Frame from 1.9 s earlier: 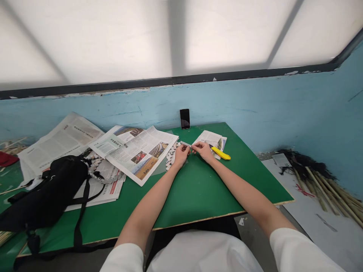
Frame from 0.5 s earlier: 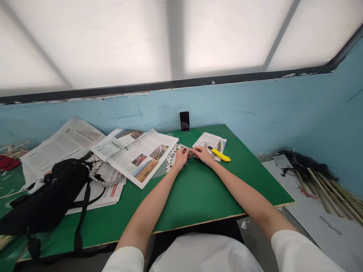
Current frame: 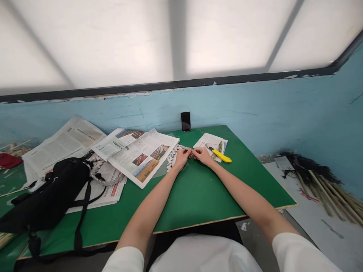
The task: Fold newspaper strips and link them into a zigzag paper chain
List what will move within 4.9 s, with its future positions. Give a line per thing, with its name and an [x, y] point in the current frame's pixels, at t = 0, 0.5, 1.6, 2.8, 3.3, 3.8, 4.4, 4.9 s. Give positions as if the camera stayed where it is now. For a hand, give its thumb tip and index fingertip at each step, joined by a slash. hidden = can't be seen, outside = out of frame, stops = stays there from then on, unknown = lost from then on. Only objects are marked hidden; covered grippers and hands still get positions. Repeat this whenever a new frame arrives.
small folded newspaper strip: [188, 149] [189, 149] [197, 149] [193, 148] [195, 150] [195, 150] [191, 151] [191, 151]
right hand: [192, 150]/[194, 157] [193, 148]/[193, 149] [197, 145]/[199, 144] [195, 148]/[194, 147] [194, 148]/[195, 151] [195, 148]/[196, 151] [193, 152]/[191, 153] [192, 153]/[190, 152]

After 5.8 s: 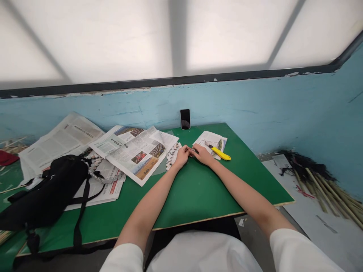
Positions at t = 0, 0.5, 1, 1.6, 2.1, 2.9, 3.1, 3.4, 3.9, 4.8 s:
small folded newspaper strip: [189, 150] [198, 145] [196, 147] [194, 146] [190, 147] stops
zigzag paper chain: [171, 155] [171, 155] [173, 173] [181, 166] [184, 168] stops
left hand: [193, 150]/[191, 151] [183, 143]/[184, 141] [177, 148]/[177, 146] [188, 144]/[187, 144] [189, 148]/[189, 144] [192, 147]/[190, 147] stops
right hand: [191, 151]/[193, 153] [196, 144]/[200, 149] [194, 147]/[196, 150] [193, 147]/[194, 146] [192, 149]/[191, 149] [193, 148]/[190, 149] [193, 147]/[192, 147] [194, 145]/[195, 145] [194, 145]/[194, 146] [192, 148]/[192, 148]

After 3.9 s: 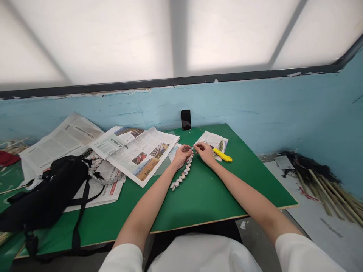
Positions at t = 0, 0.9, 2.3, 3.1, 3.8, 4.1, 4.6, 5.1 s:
right hand: [194, 146]/[195, 147] [192, 149]/[193, 149] [192, 149]/[193, 149] [192, 150]/[192, 150] stops

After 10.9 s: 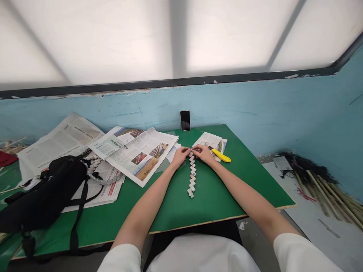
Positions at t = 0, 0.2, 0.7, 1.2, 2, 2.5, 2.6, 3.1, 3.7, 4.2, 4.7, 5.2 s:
zigzag paper chain: [193, 174] [193, 174] [193, 175] [192, 174] [191, 173] [191, 172] [191, 172] [191, 173] [184, 173] stops

